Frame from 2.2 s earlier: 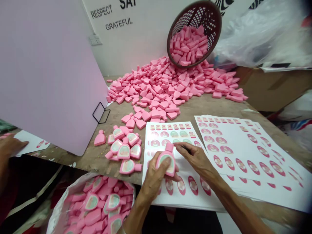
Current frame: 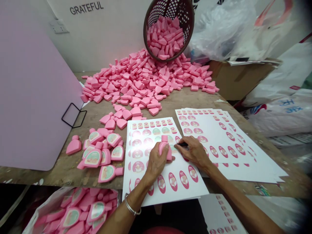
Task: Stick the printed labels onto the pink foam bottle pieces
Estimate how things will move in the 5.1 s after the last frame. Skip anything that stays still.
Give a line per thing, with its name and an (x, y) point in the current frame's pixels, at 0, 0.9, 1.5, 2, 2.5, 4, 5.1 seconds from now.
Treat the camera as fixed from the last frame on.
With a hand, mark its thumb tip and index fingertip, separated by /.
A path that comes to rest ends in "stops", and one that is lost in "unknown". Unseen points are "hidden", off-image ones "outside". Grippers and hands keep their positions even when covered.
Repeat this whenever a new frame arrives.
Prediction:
black tweezers: (182, 144) (183, 144) (180, 149) (179, 149) (179, 149) (159, 104) (178, 133)
pink foam bottle: (165, 150) (165, 149) (163, 151) (162, 151) (162, 151) hidden (87, 187)
green label sticker: hidden hidden (166, 150) (164, 151) (164, 151) hidden (87, 187)
left hand: (170, 143)/(170, 145) (169, 143)/(169, 145) (149, 141)/(166, 144) (148, 141)/(166, 144) (149, 141)/(165, 142) (107, 143)/(106, 137) (166, 138)/(164, 143)
right hand: (177, 145)/(179, 145) (177, 144)/(180, 145) (168, 147)/(167, 144) (166, 148)/(165, 145) (167, 147)/(165, 144) (155, 104)/(159, 103) (175, 133)/(176, 134)

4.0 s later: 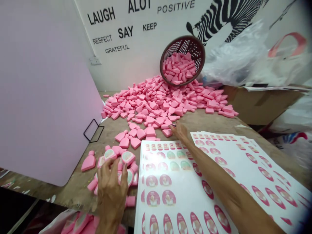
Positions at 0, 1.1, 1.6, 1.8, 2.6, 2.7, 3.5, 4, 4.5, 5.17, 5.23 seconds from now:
black tweezers: (174, 125) (198, 162) (198, 163) (196, 163) (201, 175) (201, 176) (199, 174) (195, 178) (166, 193) (121, 192) (115, 206)
pink foam bottle: (105, 175) (105, 175) (105, 175) (105, 175) (105, 175) (105, 175) (105, 175) (105, 175) (105, 175) (94, 181) (86, 191)
pink foam bottle: hidden (96, 215) (96, 215) (96, 215) (96, 215) (96, 215) (96, 215) (96, 215) (96, 215) (76, 232) outside
pink foam bottle: hidden (180, 173) (181, 168) (181, 167) (179, 174) (179, 174) (178, 174) (179, 190) (126, 211) (115, 197) (107, 211)
pink foam bottle: (118, 201) (118, 201) (118, 201) (118, 201) (118, 201) (118, 201) (118, 201) (118, 201) (118, 201) (104, 217) outside
pink foam bottle: hidden (116, 180) (116, 180) (116, 180) (116, 180) (116, 180) (116, 180) (116, 180) (116, 180) (103, 192) (94, 207)
pink foam bottle: (89, 162) (89, 162) (89, 162) (89, 162) (89, 162) (89, 162) (89, 162) (89, 162) (89, 162) (91, 176) (82, 188)
green label sticker: hidden (95, 215) (95, 215) (95, 215) (95, 215) (95, 215) (95, 215) (95, 215) (95, 215) (76, 232) outside
green label sticker: hidden hidden hidden hidden (181, 174) (180, 175) (179, 175) (179, 189) (126, 210) (115, 197) (108, 210)
left hand: (125, 166)/(124, 158) (187, 168)/(183, 173) (187, 161)/(183, 164) (187, 161)/(183, 165) (167, 159)/(184, 164) (167, 159)/(184, 164) (175, 163)/(185, 167) (191, 199)/(186, 183) (124, 201)/(129, 193) (88, 178)/(91, 173) (78, 191)/(84, 184)
right hand: (170, 125)/(174, 125) (195, 161)/(195, 162) (193, 163)/(194, 164) (191, 164)/(194, 164) (189, 172)/(184, 167) (188, 172)/(184, 168) (186, 171)/(185, 167) (181, 178)/(182, 165) (153, 207)/(155, 180) (115, 209)/(119, 178) (107, 222)/(112, 188)

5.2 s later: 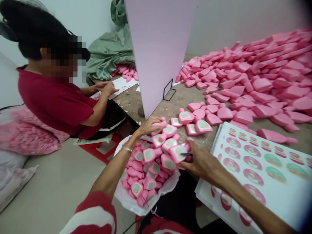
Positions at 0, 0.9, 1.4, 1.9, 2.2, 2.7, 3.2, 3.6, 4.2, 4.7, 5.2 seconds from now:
black tweezers: (187, 155) (187, 137) (182, 140) (180, 163) outside outside (300, 175) (302, 178) (299, 177) outside outside
pink foam bottle: hidden (188, 117) (188, 117) (188, 117) (188, 117) (204, 132) (249, 162) (251, 163) (253, 164) (253, 158) (270, 166)
pink foam bottle: (203, 127) (181, 131) (175, 138) hidden hidden hidden hidden hidden hidden hidden hidden
pink foam bottle: (186, 117) (170, 124) (164, 153) hidden hidden hidden hidden hidden hidden hidden hidden
green label sticker: hidden hidden hidden (266, 167) (266, 167) (266, 167) hidden hidden hidden (306, 171) (283, 169)
left hand: (162, 128)/(164, 125) (176, 122)/(177, 118) (140, 139)/(142, 138) (164, 130)/(164, 130) (191, 123)/(197, 115) (230, 131)/(222, 132) (293, 162)/(275, 163) (294, 163)/(276, 165) (293, 162)/(275, 165) (278, 148)/(275, 157) (285, 148)/(308, 166)
right hand: (180, 160)/(185, 141) (179, 138)/(181, 130) (175, 141)/(181, 133) (185, 162)/(182, 148) (303, 191)/(308, 179) outside (297, 172)/(290, 173) (295, 173)/(291, 175) (287, 172)/(292, 174) outside outside/(304, 169)

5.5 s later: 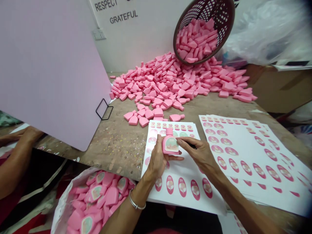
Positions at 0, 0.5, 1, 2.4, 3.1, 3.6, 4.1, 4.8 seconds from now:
black tweezers: (188, 143) (188, 143) (184, 136) (184, 123) (194, 132) (194, 133) (210, 129) (199, 137)
pink foam bottle: (170, 144) (171, 143) (171, 145) (125, 139) stops
pink foam bottle: (175, 118) (175, 118) (175, 118) (173, 130) (180, 132) (181, 132) (179, 131) (177, 136)
green label sticker: (172, 144) (172, 144) (170, 145) (125, 138) stops
green label sticker: hidden hidden hidden hidden hidden hidden (195, 126) (179, 137)
left hand: (160, 133)/(175, 136) (162, 133)/(175, 138) (178, 151)/(176, 141) (159, 136)/(157, 128) (187, 127)/(182, 130) (187, 127)/(183, 131) (178, 122)/(181, 128) (169, 125)/(185, 130)
right hand: (178, 141)/(175, 139) (177, 140)/(176, 139) (172, 141)/(175, 131) (181, 127)/(178, 124) (192, 131)/(192, 132) (190, 133)/(192, 134) (199, 126)/(201, 129) (187, 135)/(184, 133)

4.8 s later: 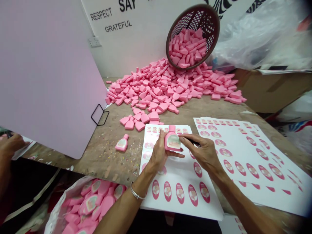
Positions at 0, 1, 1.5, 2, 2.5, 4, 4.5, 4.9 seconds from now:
black tweezers: (192, 140) (190, 140) (170, 123) (160, 118) (178, 135) (181, 137) stops
pink foam bottle: (172, 140) (172, 139) (133, 149) (130, 148) stops
pink foam bottle: hidden (153, 116) (153, 116) (152, 120) (164, 138) (163, 140) stops
green label sticker: (174, 141) (172, 141) (134, 150) (131, 149) (129, 148) stops
left hand: (164, 129)/(179, 134) (180, 141)/(177, 133) (135, 145)/(137, 148) (142, 133)/(142, 132) (168, 131)/(166, 136) (154, 130)/(166, 136) (153, 130)/(168, 136) (154, 129)/(169, 137)
right hand: (181, 138)/(179, 137) (180, 138)/(183, 130) (162, 124)/(165, 122) (153, 120)/(158, 125) (177, 134)/(177, 135) (172, 136)/(169, 134) (170, 138)/(168, 137) (170, 137)/(168, 135)

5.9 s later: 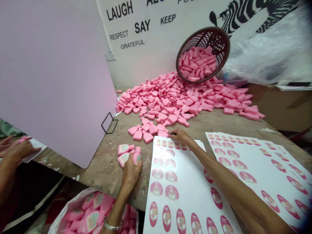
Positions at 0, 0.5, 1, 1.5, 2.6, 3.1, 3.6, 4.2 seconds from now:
black tweezers: (173, 133) (186, 137) (224, 183) (264, 189) (222, 198) (221, 200) (229, 205) (218, 202)
pink foam bottle: (163, 134) (171, 140) (172, 192) (178, 187) (198, 202) (199, 202) (193, 196) (193, 197)
printed label sheet: (189, 189) (189, 189) (189, 189) (212, 192) (257, 175) stops
green label sticker: hidden hidden hidden hidden (209, 199) (209, 199) (203, 201) (194, 198)
left hand: (140, 159)/(138, 150) (144, 157)/(139, 150) (184, 193)/(179, 189) (192, 186)/(185, 183) (210, 199)/(203, 194) (207, 198)/(202, 194) (182, 180)/(195, 185) (179, 178)/(196, 183)
right hand: (170, 134)/(172, 136) (180, 142)/(181, 142) (215, 181)/(217, 176) (254, 184)/(256, 194) (219, 196)/(219, 196) (214, 197)/(218, 199) (215, 197)/(211, 190) (205, 197)/(201, 189)

